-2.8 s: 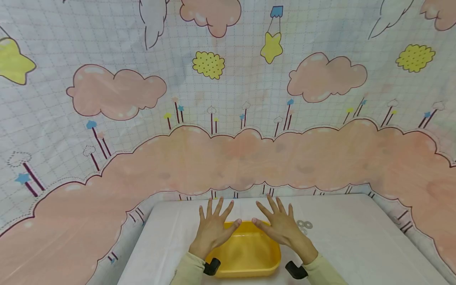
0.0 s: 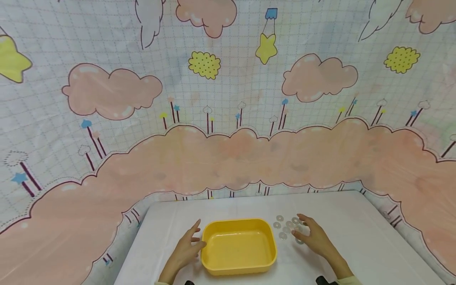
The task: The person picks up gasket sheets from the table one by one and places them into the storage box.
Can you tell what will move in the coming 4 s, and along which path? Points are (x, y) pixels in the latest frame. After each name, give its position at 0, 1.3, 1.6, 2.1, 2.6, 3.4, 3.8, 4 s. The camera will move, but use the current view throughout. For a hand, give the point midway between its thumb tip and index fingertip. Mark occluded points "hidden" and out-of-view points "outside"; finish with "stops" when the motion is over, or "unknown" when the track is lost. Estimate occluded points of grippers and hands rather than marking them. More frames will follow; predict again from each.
silver metal ring gasket: (300, 240) (300, 240) (298, 238) (300, 240) (301, 240) (294, 228) (285, 223) (282, 222)
left hand: (199, 230) (198, 240) stops
right hand: (290, 223) (295, 237) (294, 238) (295, 240) (296, 238) (290, 223) (282, 219) (280, 219)

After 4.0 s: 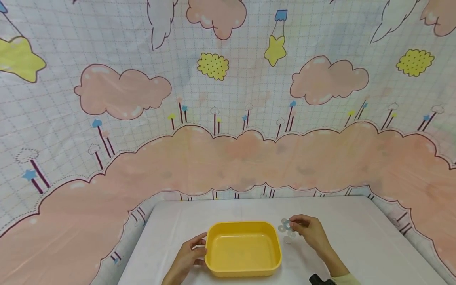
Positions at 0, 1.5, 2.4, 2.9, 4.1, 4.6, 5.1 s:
silver metal ring gasket: (287, 225) (259, 221) (242, 222) (235, 224) (226, 241) (218, 242) (218, 242)
right hand: (285, 221) (257, 218) (240, 219) (233, 221) (224, 231) (231, 226) (244, 219)

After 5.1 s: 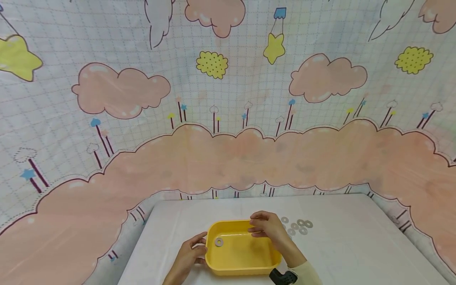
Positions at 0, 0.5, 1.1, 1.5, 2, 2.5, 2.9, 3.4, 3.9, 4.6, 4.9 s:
right hand: (246, 219) (266, 214) (284, 215) (294, 216) (302, 218) (307, 219) (307, 221) (306, 222) (305, 223) (308, 222) (310, 221)

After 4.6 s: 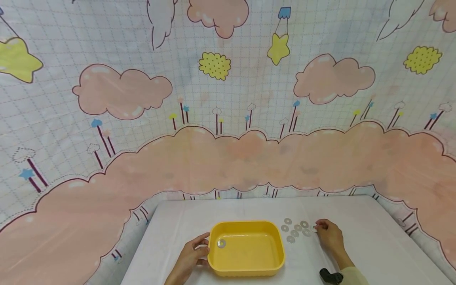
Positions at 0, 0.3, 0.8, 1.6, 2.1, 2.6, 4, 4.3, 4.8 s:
silver metal ring gasket: (316, 228) (316, 229) (315, 233) (303, 221) (295, 220) (282, 220) (251, 229) (246, 230) (242, 232)
right hand: (312, 225) (314, 225) (313, 224) (302, 220) (293, 217) (280, 217) (247, 226) (244, 227) (239, 229)

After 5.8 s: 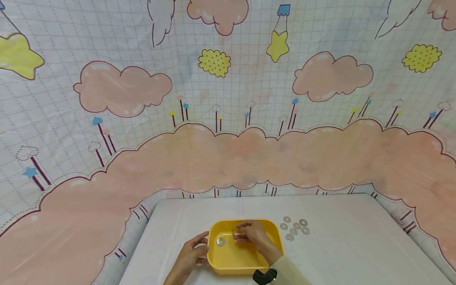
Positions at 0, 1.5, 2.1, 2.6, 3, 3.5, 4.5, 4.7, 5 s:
right hand: (232, 228) (268, 212) (287, 206) (298, 207) (304, 209) (307, 212) (302, 215) stops

